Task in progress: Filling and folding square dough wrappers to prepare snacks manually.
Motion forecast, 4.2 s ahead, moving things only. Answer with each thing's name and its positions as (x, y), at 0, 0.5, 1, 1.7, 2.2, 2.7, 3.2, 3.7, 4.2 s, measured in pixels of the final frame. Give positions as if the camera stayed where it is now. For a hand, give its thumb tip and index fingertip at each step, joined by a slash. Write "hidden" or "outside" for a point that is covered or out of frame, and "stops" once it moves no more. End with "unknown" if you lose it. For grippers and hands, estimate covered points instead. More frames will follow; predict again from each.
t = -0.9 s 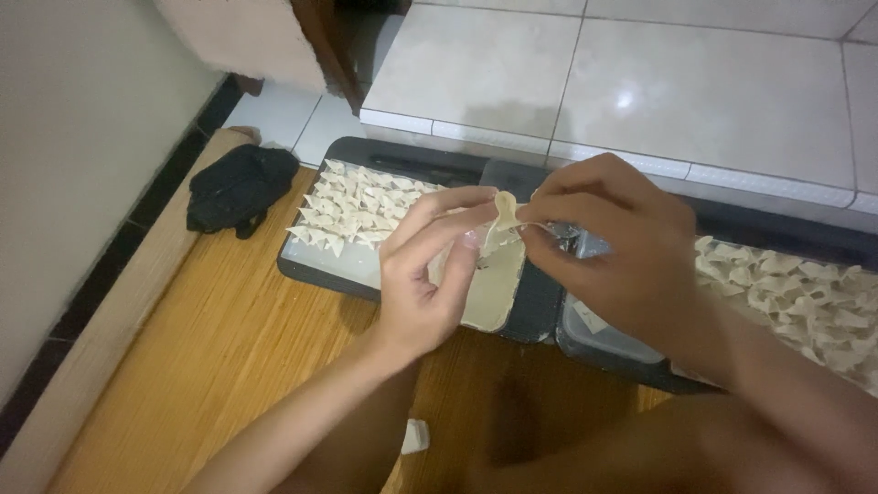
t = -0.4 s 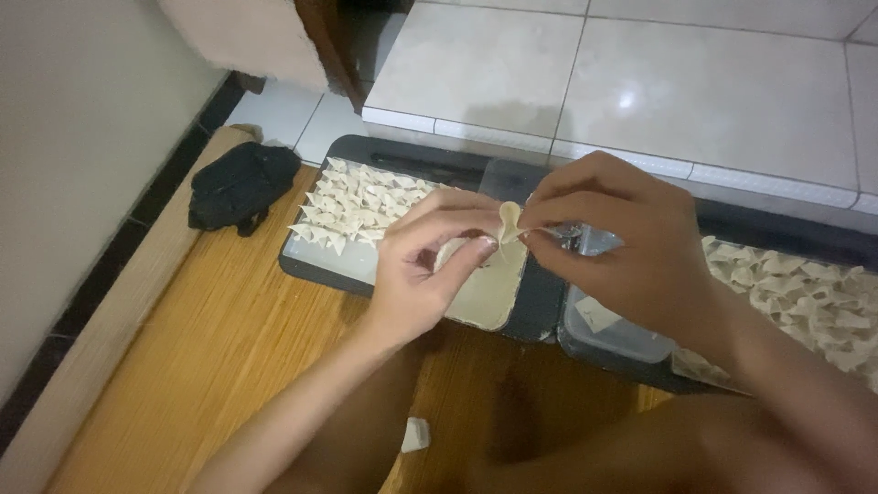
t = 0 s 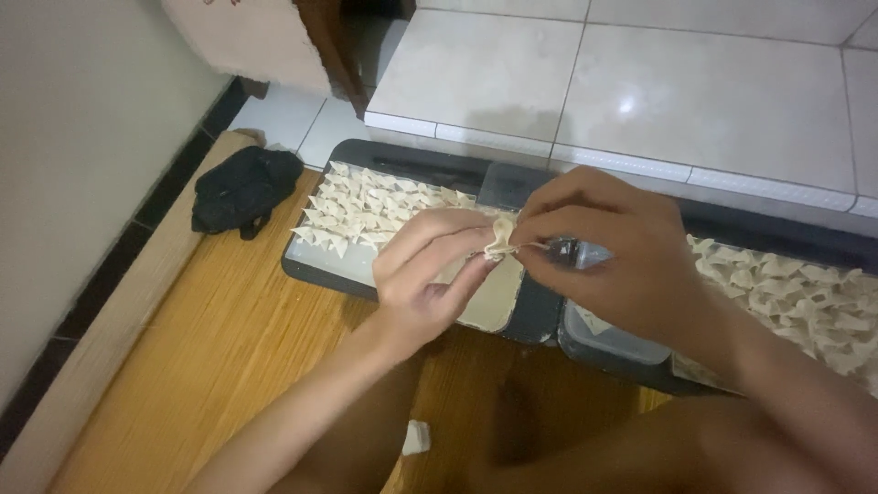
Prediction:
folded dough wrapper: (503, 243) (508, 245) (514, 232) (515, 252) (521, 263) (501, 223) (513, 246) stops
left hand: (496, 251)/(493, 234) (495, 243)/(499, 237) (493, 243)/(501, 225) (492, 244)/(497, 237) (510, 254)/(509, 248) (495, 236)/(491, 229) (495, 246)/(479, 230) (493, 251)/(487, 249) (496, 254)/(485, 245)
right hand: (511, 239)/(514, 241) (512, 239)/(514, 240) (518, 237)/(527, 168) (528, 256)/(533, 231) (528, 252)/(548, 222) (508, 271)/(515, 224) (519, 244)/(518, 236) (518, 244)/(521, 234) (518, 247)/(526, 237)

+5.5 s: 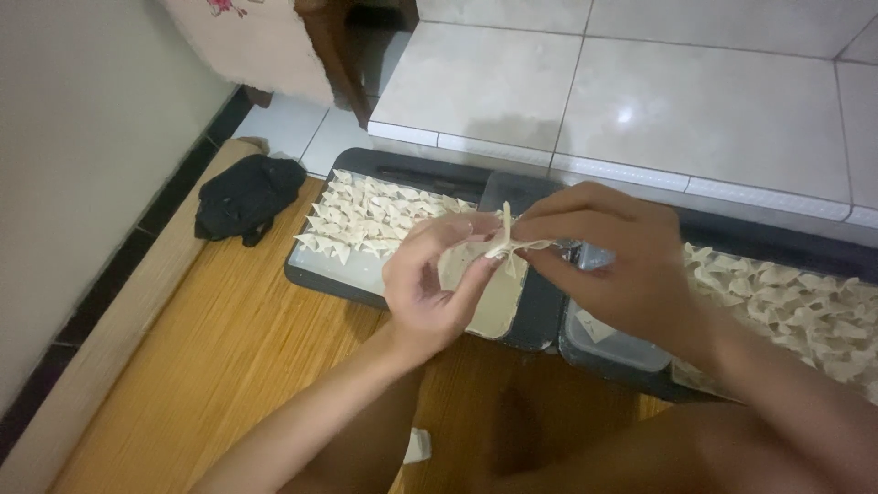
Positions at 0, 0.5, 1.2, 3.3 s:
folded dough wrapper: (508, 246) (510, 250) (466, 240) hidden
left hand: (496, 256)/(481, 235) (492, 255)/(485, 246) (360, 213)/(325, 187) (177, 227)/(77, 231)
right hand: (517, 244)/(512, 238) (517, 247)/(517, 242) (479, 241)/(473, 236) (359, 229)/(379, 242)

